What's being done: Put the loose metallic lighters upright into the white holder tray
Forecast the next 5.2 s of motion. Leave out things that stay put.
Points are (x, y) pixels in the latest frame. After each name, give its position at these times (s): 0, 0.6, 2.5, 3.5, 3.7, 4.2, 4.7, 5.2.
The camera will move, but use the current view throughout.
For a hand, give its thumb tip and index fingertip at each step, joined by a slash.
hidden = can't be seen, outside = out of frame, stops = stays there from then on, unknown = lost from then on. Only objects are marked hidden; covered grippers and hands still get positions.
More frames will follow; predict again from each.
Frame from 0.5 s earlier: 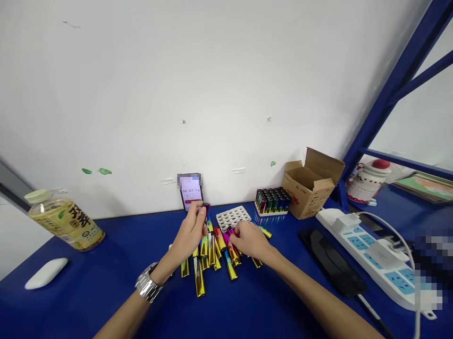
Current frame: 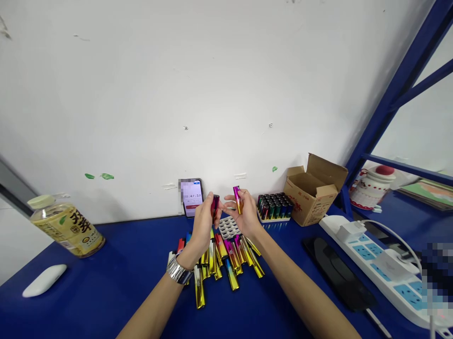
magenta and gold metallic lighter: (215, 205) (215, 201) (218, 211) (215, 211) (215, 213) (219, 214) stops
magenta and gold metallic lighter: (238, 200) (233, 199) (229, 210) (227, 210) stops
left hand: (214, 191)/(223, 206) (214, 193)/(218, 204) (218, 201)/(220, 220) (223, 210)/(217, 212) (222, 210)/(215, 216) (219, 214)/(223, 208) (220, 216)/(221, 218) (218, 232)/(209, 237)
right hand: (237, 193)/(239, 196) (234, 191)/(228, 201) (227, 207)/(226, 209) (229, 205)/(228, 205) (231, 206)/(228, 206) (232, 209)/(223, 207) (234, 212)/(224, 205) (244, 250)/(251, 242)

